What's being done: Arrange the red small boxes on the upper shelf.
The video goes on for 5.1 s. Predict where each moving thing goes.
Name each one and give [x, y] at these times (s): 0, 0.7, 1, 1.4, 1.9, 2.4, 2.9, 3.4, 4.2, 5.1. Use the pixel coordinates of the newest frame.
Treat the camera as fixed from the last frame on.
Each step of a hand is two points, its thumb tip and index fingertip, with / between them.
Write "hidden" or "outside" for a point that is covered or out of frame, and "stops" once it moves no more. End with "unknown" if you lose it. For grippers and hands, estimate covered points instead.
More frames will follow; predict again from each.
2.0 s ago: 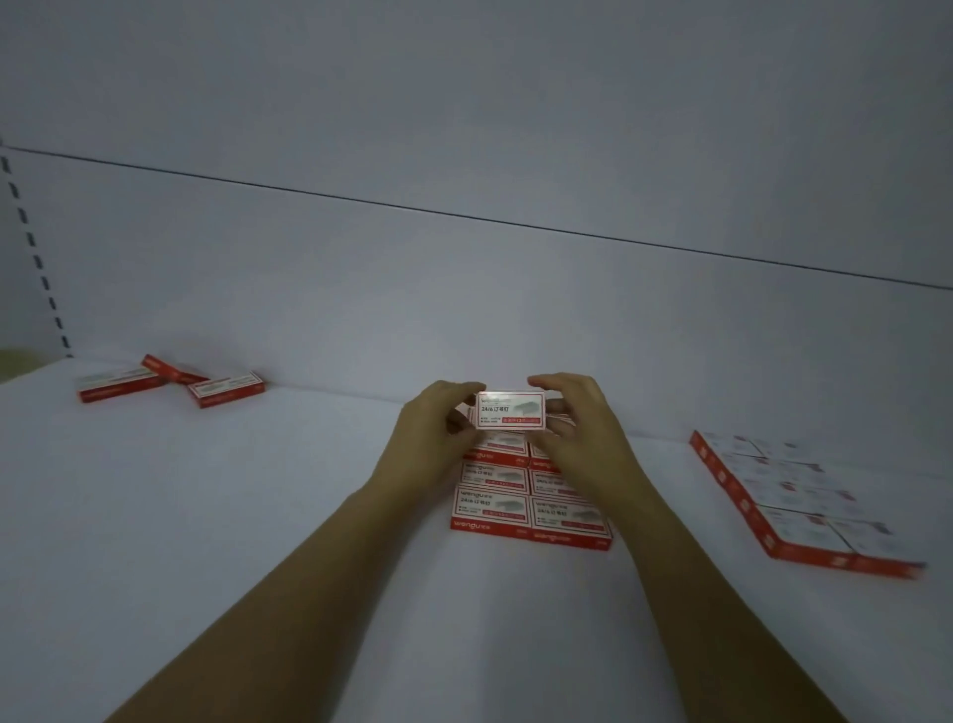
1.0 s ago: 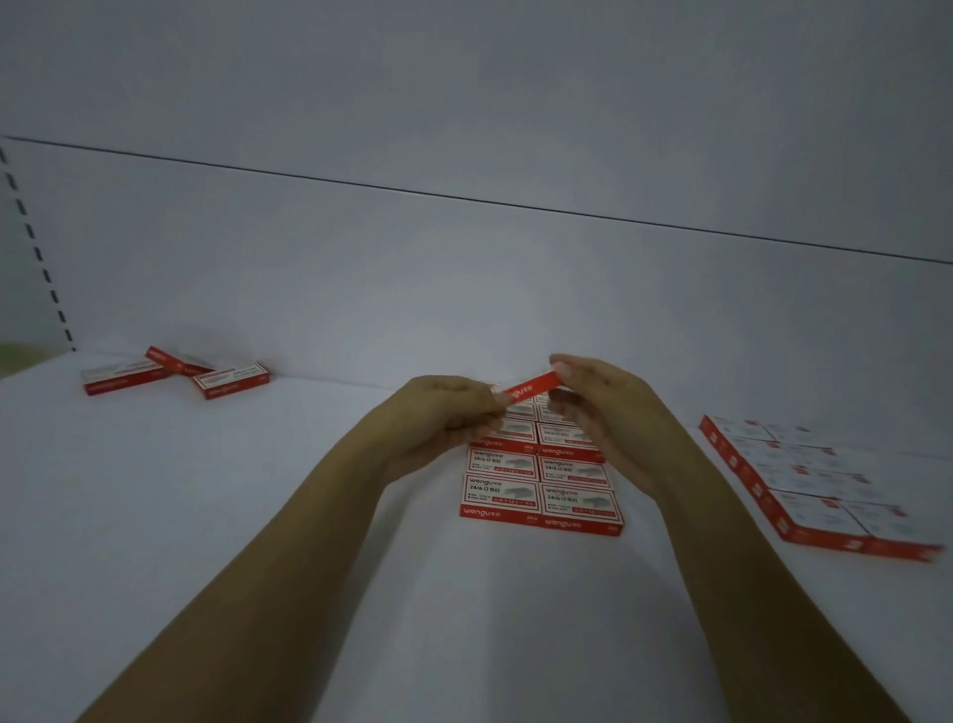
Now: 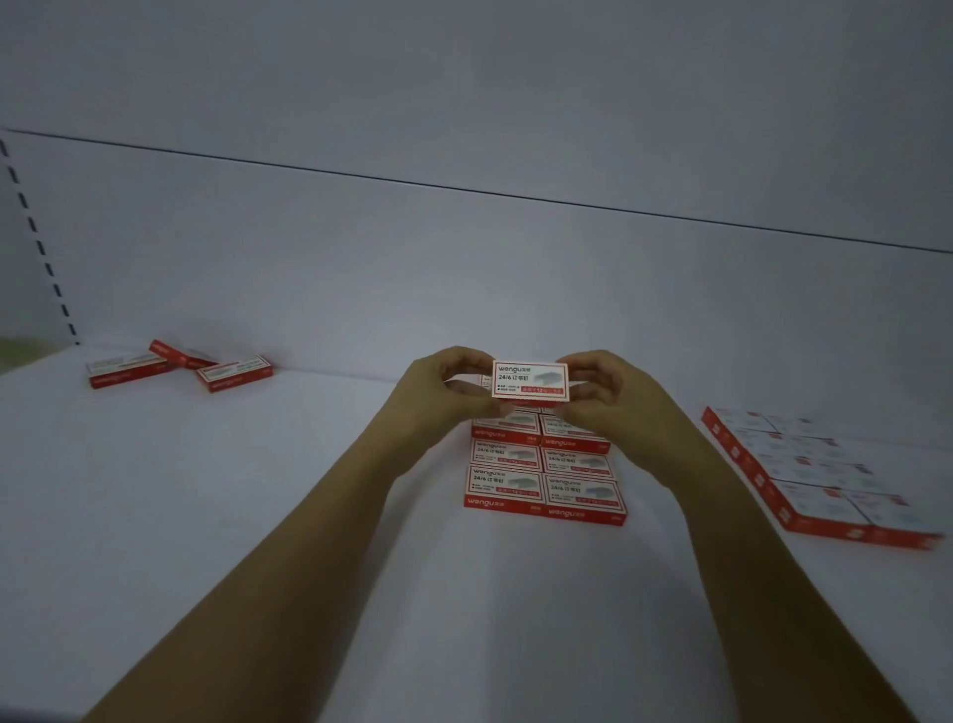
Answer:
small red and white staple box: [530, 382] [541, 386] [544, 396] [533, 390] [522, 392] [506, 443] [502, 446] hidden hidden hidden
small red and white staple box: [128, 371] [128, 371] [128, 371] [128, 371] [128, 371] [128, 371] [128, 371] [128, 371] [113, 367] [167, 390]
left hand: [512, 406]/[503, 371] [522, 398]/[521, 351] [500, 394]/[509, 364] [510, 400]/[526, 341] [506, 404]/[500, 361] [492, 458]/[473, 424] [496, 451]/[484, 453] [309, 412]/[285, 407] outside [97, 392]/[89, 374]
right hand: [548, 406]/[551, 366] [549, 408]/[563, 372] [549, 386]/[564, 380] [544, 415]/[543, 374] [538, 414]/[536, 360] [525, 472]/[526, 430] [515, 456]/[524, 433] [366, 403]/[377, 387] [135, 353]/[119, 338] [164, 409]/[173, 371]

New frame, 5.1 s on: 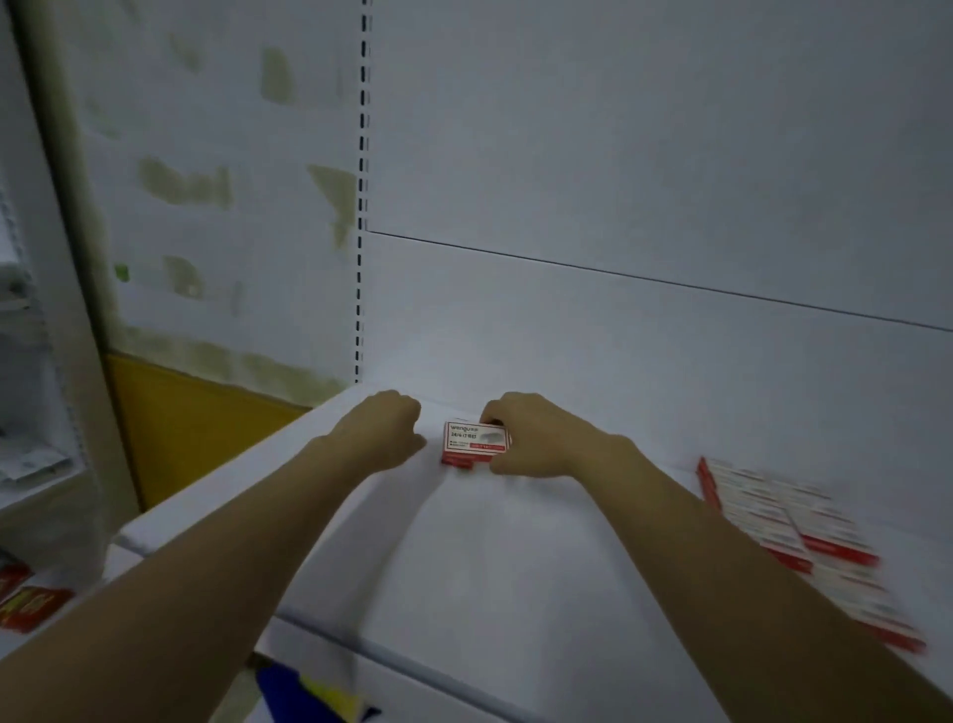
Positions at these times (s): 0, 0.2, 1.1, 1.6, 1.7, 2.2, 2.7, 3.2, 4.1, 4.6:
small red and white staple box: [476, 440] [591, 474] [819, 491] [793, 460] [791, 465] [800, 464] [796, 470] [813, 479] [805, 462] [834, 501]
left hand: [425, 433]/[411, 416] [524, 477]/[516, 448] [785, 488]/[791, 450] [781, 457]/[758, 446] [772, 450]/[760, 460] [771, 455]/[770, 466] [776, 496]/[780, 467] [820, 499]/[825, 451] [781, 472]/[770, 425] [807, 508]/[784, 445]
right hand: [484, 457]/[480, 424] [606, 493]/[592, 454] [833, 508]/[824, 458] [831, 461]/[809, 450] [828, 457]/[801, 466] [838, 443]/[814, 468] [781, 482]/[791, 432] [791, 501]/[790, 466] [810, 475]/[819, 436] [852, 522]/[842, 471]

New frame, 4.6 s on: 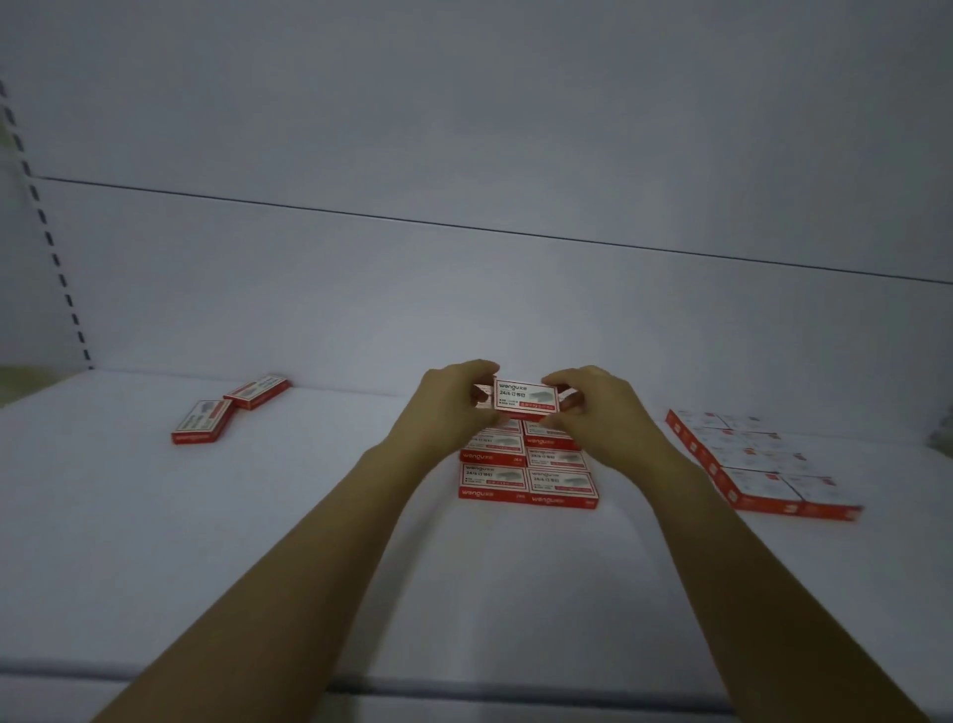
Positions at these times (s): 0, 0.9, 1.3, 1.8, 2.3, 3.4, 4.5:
small red and white staple box: [526, 398] [555, 453] [546, 448] [534, 441] hidden hidden hidden
small red and white staple box: [258, 391] [258, 391] [258, 391] [258, 391] hidden [469, 408] [462, 384]
left hand: [507, 409]/[496, 358] [476, 450]/[465, 462] [333, 445]/[317, 444] [94, 429]/[82, 426] [117, 402]/[113, 401] [446, 421]/[448, 377] [433, 353]/[446, 381]
right hand: [543, 414]/[541, 373] [570, 465]/[572, 440] [447, 436]/[446, 413] [287, 403]/[264, 388] [220, 384]/[239, 387] [476, 416]/[464, 379] [481, 362]/[472, 388]

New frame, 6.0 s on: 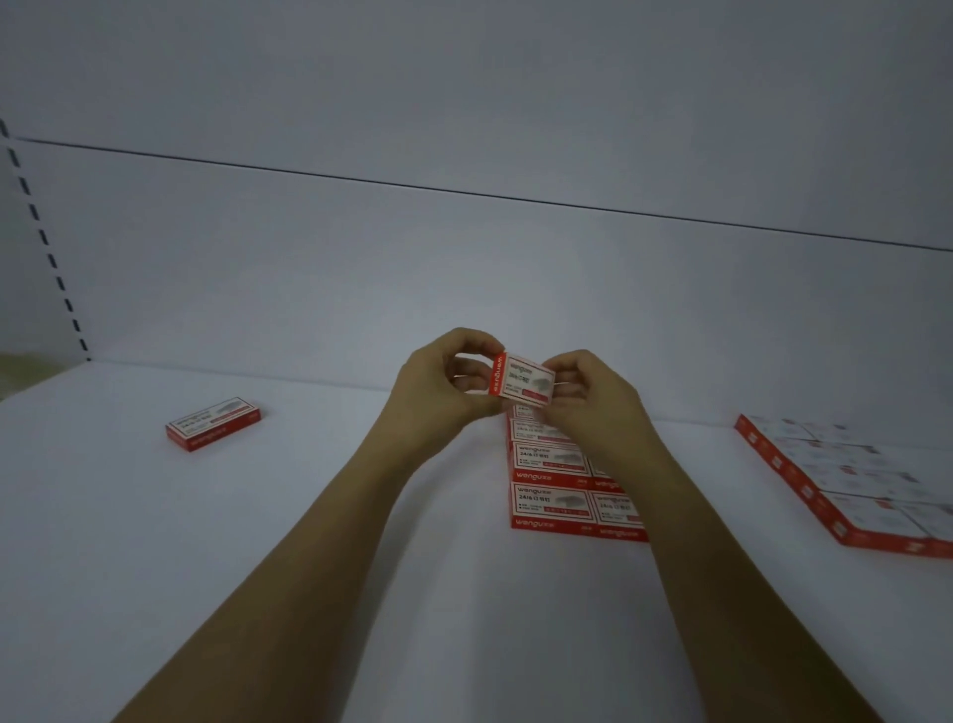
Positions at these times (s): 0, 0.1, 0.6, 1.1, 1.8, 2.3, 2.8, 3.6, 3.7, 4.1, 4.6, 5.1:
small red and white staple box: [523, 380] [522, 376] [519, 378] [539, 380] [553, 485] [553, 494] stops
small red and white staple box: [213, 423] [213, 423] [213, 423] [213, 423] [213, 423] [213, 423] [213, 423] [357, 384] [410, 382] [535, 390] stops
left hand: [519, 394]/[505, 354] [514, 387]/[494, 354] [507, 384]/[488, 352] [523, 388]/[506, 344] [537, 503]/[539, 491] [357, 465]/[339, 459] [76, 445]/[58, 436] [322, 421]/[322, 365] [377, 408]/[385, 365] [513, 396]/[507, 353] [516, 360]/[522, 387] [518, 406]/[514, 387]
right hand: [531, 406]/[542, 369] [537, 398]/[548, 359] [531, 391]/[547, 357] [555, 406]/[571, 360] [589, 524]/[585, 479] [459, 457]/[453, 421] [274, 418]/[238, 371] [376, 389]/[361, 363] [436, 387]/[417, 354] [551, 405]/[546, 357] [570, 363]/[554, 391] [561, 368]/[562, 350]

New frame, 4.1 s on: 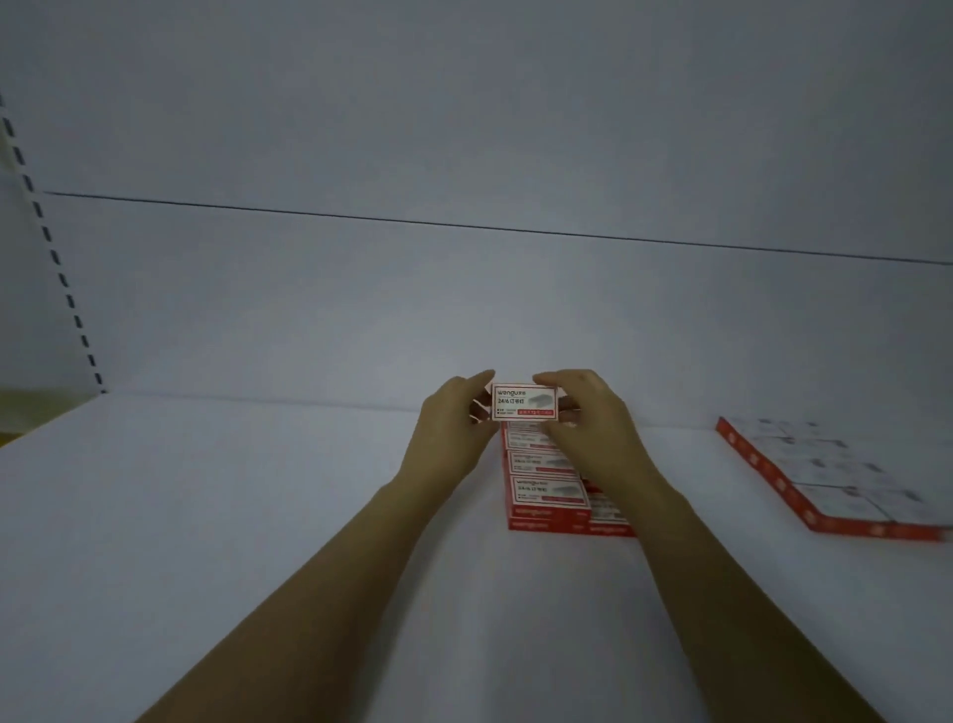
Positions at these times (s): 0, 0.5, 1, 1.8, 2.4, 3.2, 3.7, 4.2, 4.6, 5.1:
small red and white staple box: [524, 402] [532, 399] [528, 399] [515, 391] [518, 393] [535, 415] [601, 465] [636, 492] [625, 480] [618, 494]
left hand: [505, 409]/[498, 369] [506, 376]/[513, 400] [510, 418]/[505, 400] [509, 407]/[501, 362] [509, 393]/[495, 360] [522, 422]/[500, 394] [592, 451]/[564, 476] [619, 532]/[600, 474] [600, 509]/[580, 445] [547, 512]/[519, 506]
right hand: [540, 415]/[533, 371] [555, 376]/[542, 402] [547, 381]/[548, 364] [524, 413]/[527, 376] [528, 403]/[540, 371] [555, 427]/[559, 383] [632, 462]/[621, 471] [666, 529]/[662, 475] [664, 512]/[643, 447] [650, 532]/[633, 472]

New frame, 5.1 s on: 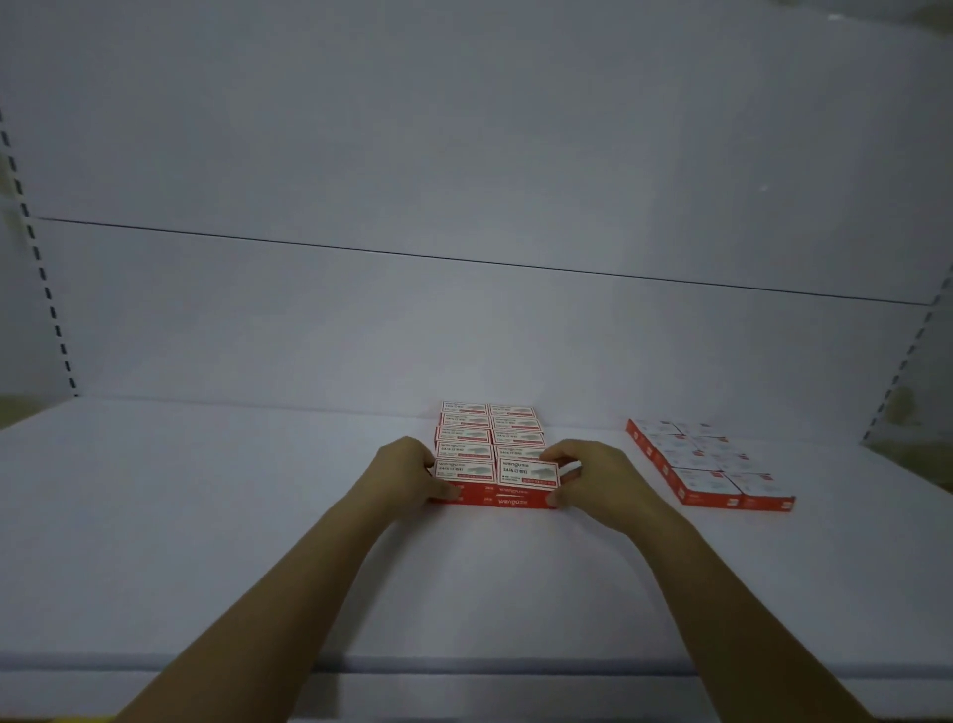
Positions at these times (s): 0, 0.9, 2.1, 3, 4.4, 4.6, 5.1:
left hand: [462, 486]/[443, 485] [413, 408]/[414, 427] [436, 429]/[433, 442] [406, 436]/[409, 446] [400, 440]/[403, 445] [488, 412]/[492, 417] [621, 439]/[616, 445]
right hand: [546, 502]/[538, 456] [570, 428]/[567, 435] [531, 431]/[538, 444] [570, 457]/[559, 460] [628, 472]/[606, 465] [692, 455]/[665, 443] [799, 459]/[769, 453]

